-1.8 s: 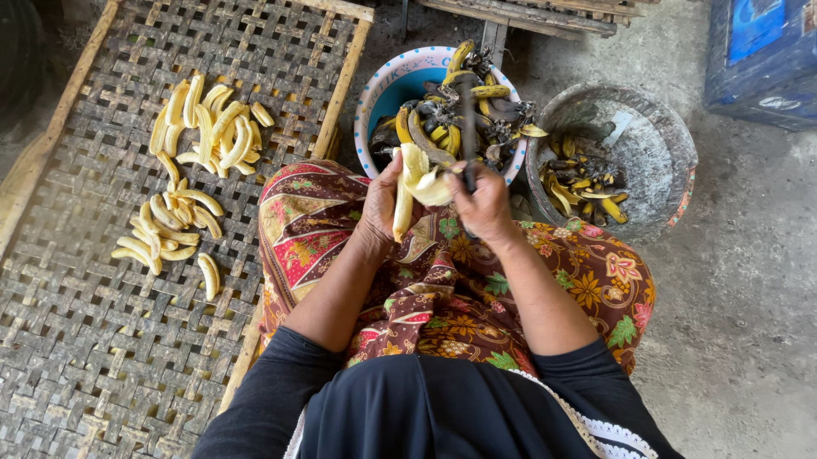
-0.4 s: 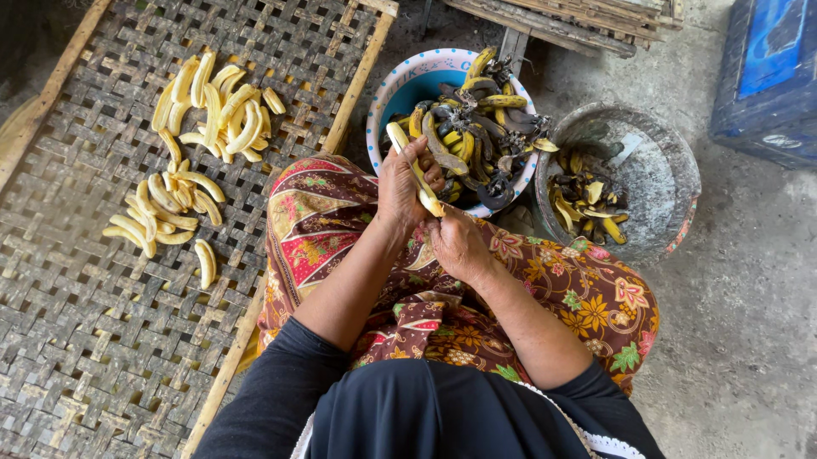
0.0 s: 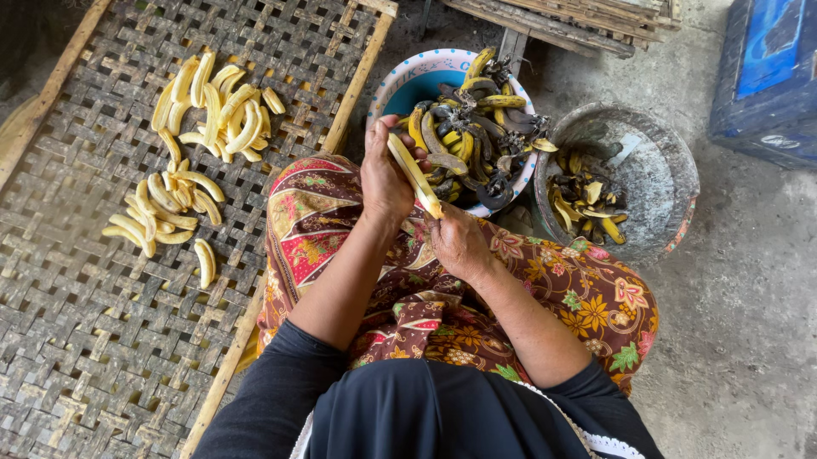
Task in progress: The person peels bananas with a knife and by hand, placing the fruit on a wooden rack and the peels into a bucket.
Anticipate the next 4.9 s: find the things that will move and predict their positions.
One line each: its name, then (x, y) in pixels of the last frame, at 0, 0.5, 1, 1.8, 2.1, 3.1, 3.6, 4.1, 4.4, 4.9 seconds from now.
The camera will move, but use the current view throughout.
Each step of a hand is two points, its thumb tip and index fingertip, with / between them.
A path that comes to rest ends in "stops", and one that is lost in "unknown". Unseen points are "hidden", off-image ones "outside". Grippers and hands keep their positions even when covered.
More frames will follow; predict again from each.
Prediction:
kitchen knife: hidden (413, 167) (394, 152) (426, 153) (461, 147) (445, 126) (485, 130) hidden hidden hidden
banana: (414, 173) (428, 189) (411, 181) (200, 119) (214, 149) stops
banana: hidden hidden hidden hidden (417, 170) (443, 143) (458, 141) (424, 133) (456, 162) (467, 168)
left hand: (379, 124)/(399, 133) (398, 141)/(413, 152) (375, 143)/(403, 143) (238, 110)/(227, 109) (410, 150)/(405, 163) (433, 161)/(430, 146) (457, 154)/(450, 129) (407, 125)/(405, 105) (449, 136)/(447, 128) (457, 154)/(459, 134)
right hand: (432, 219)/(429, 209) (432, 203)/(428, 178) (412, 186)/(413, 179) (437, 182)/(444, 164) (447, 165)/(449, 165) (456, 146)/(461, 125) (495, 125)/(479, 143) (657, 150)/(645, 176) (508, 171)/(501, 173) (497, 173)/(496, 178)

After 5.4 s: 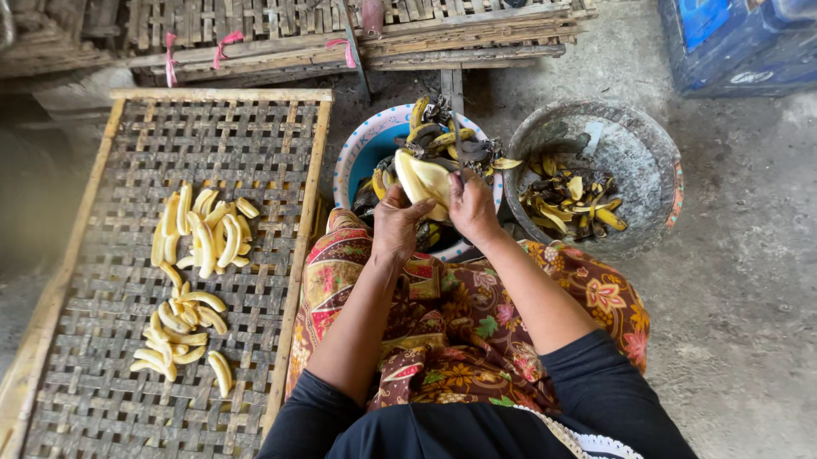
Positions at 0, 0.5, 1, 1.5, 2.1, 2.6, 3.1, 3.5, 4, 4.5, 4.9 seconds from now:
kitchen knife: (458, 159) (470, 156) (546, 113) (434, 167) (433, 237) (406, 227) (410, 227) (405, 226) (382, 210) (383, 201) (378, 195)
banana: (414, 181) (412, 183) (410, 199) (421, 205) (396, 187) (380, 189) (388, 193) (395, 198) (403, 212) (417, 222) (415, 224)
banana peel: (431, 181) (438, 192) (502, 144) (563, 163) stops
left hand: (431, 198)/(423, 178) (430, 195)/(421, 173) (420, 210)/(414, 164) (425, 211)/(434, 179) (341, 164)/(385, 156) (365, 167)/(368, 164) (370, 170)/(374, 174) (376, 174)/(382, 179) (357, 172)/(368, 172) (368, 183)/(381, 181) (354, 191)/(382, 184)
right hand: (450, 178)/(456, 180) (452, 176)/(455, 183) (518, 139)/(512, 150) (426, 176)/(432, 163) (412, 235)/(418, 236) (409, 236)/(418, 241) (412, 231)/(415, 229) (409, 224)/(404, 217) (407, 230)/(404, 222) (409, 225)/(399, 211) (413, 221)/(415, 219)

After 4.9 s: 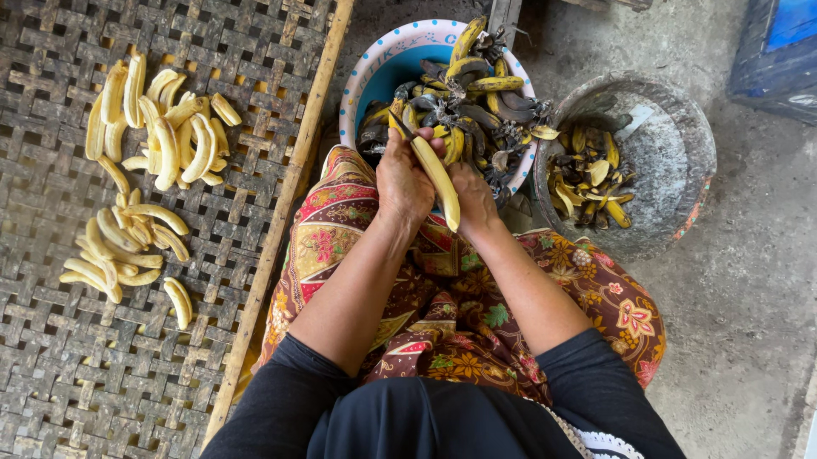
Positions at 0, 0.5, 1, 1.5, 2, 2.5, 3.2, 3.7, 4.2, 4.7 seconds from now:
kitchen knife: (411, 140) (449, 119) (466, 107) (486, 94) (483, 115) (478, 146) (473, 136) (558, 153) (500, 135) (502, 178)
banana: (438, 180) (319, 128) (235, 123) stops
banana: hidden hidden hidden hidden (451, 143) (474, 151) (469, 156) (431, 125) (453, 138) (461, 147)
strip of banana peel: hidden hidden hidden hidden hidden hidden hidden (508, 146) (615, 198) (615, 198)
left hand: (389, 133)/(426, 134) (308, 111)/(315, 106) (367, 118)/(363, 106) (467, 130)/(449, 123) (471, 137)/(462, 130) (477, 174)/(474, 146) (467, 177)/(463, 148) (428, 114)/(426, 95) (440, 120)/(442, 102) (486, 157)/(467, 136)
right hand: (444, 183)/(447, 180) (463, 150)/(471, 150) (427, 165)/(441, 151) (452, 152)/(460, 150) (489, 195)/(483, 179) (491, 176)/(510, 133) (486, 167)/(494, 146) (563, 150)/(553, 149) (480, 167)/(484, 162) (488, 162)/(489, 163)

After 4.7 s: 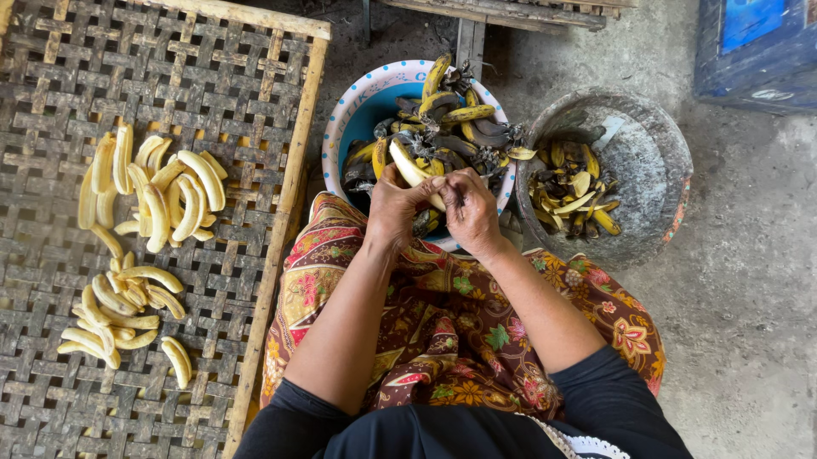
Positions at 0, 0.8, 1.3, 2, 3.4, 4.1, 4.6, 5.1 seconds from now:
kitchen knife: (457, 198) (494, 158) (612, 112) (423, 202) (399, 192) (377, 167) (395, 163) (410, 158)
banana: (415, 173) (414, 181) (421, 192) (393, 170) (409, 195) (405, 200) (204, 175) (159, 211)
banana peel: hidden (441, 188) (530, 138) (586, 192) stops
left hand: (439, 180)/(421, 162) (440, 205)/(433, 152) (438, 217)/(432, 166) (397, 164)/(391, 146) (374, 152)/(389, 157) (358, 157)/(396, 158) (192, 170)/(205, 158) (328, 152)/(328, 144)
right hand: (441, 185)/(444, 185) (462, 178)/(462, 180) (570, 135)/(569, 140) (428, 228)/(433, 234) (418, 209)/(408, 187) (426, 199)/(425, 187) (407, 188)/(416, 183) (393, 189)/(400, 188)

